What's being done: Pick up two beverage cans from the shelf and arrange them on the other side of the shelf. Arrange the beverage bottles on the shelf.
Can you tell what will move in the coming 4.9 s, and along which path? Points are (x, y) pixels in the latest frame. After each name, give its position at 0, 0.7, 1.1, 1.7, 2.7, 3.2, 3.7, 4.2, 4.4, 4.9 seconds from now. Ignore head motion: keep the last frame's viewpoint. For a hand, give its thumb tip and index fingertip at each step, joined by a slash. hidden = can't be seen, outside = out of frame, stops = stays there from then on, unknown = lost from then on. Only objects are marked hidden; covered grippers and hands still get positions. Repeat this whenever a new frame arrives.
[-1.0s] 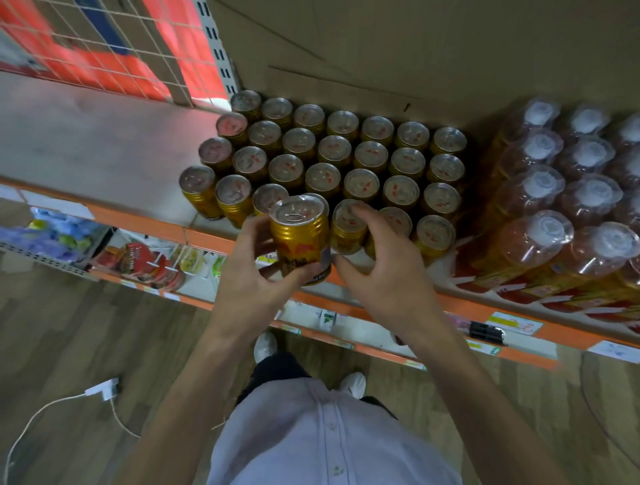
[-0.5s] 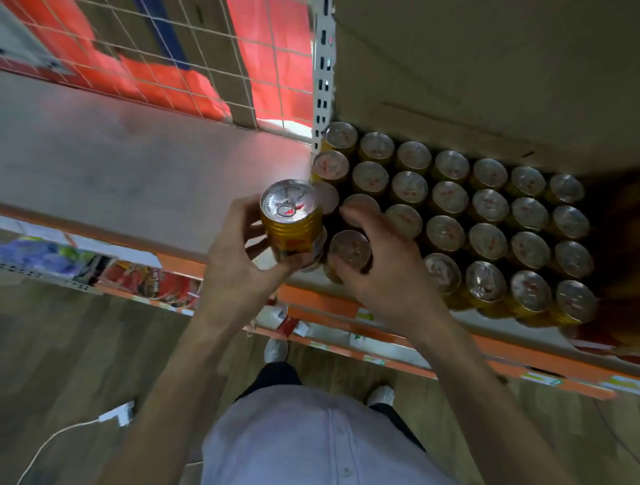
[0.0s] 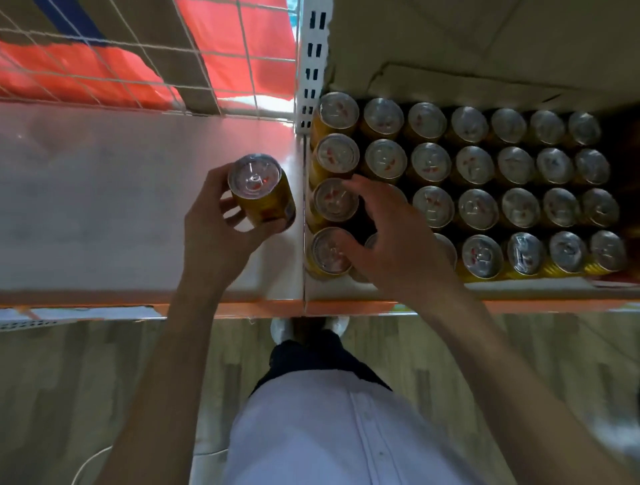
gold beverage can: (262, 190) (291, 125) (291, 125) (290, 129) (290, 129) (290, 129) (290, 129) (290, 129) hidden hidden
clear plastic bottle cap: (47, 130) (47, 130) (47, 130) (47, 130) outside (178, 220) (586, 394) outside outside outside
left hand: (290, 223)/(249, 171) (308, 153)/(280, 114) (307, 156)/(280, 114) (133, 251)/(51, 189) (33, 163)/(2, 121) (185, 263)/(176, 192) (493, 407)/(547, 347) outside outside outside
right hand: (338, 231)/(345, 180) (313, 148)/(339, 107) (313, 147)/(339, 108) (156, 205)/(156, 140) (41, 209)/(72, 159) (179, 226)/(216, 208) (550, 389)/(611, 365) outside outside outside

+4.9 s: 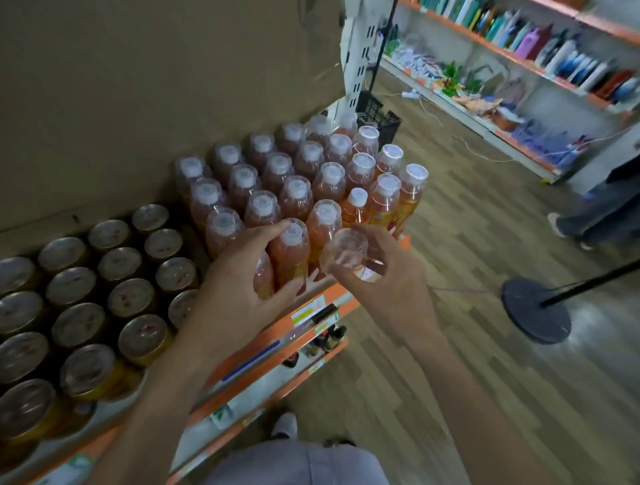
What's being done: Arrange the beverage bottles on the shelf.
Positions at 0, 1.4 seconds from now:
clear plastic bottle cap: (345, 251) (360, 197)
left hand: (304, 280)/(295, 222) (369, 227)/(348, 192)
right hand: (332, 261)/(350, 225) (355, 216)/(358, 182)

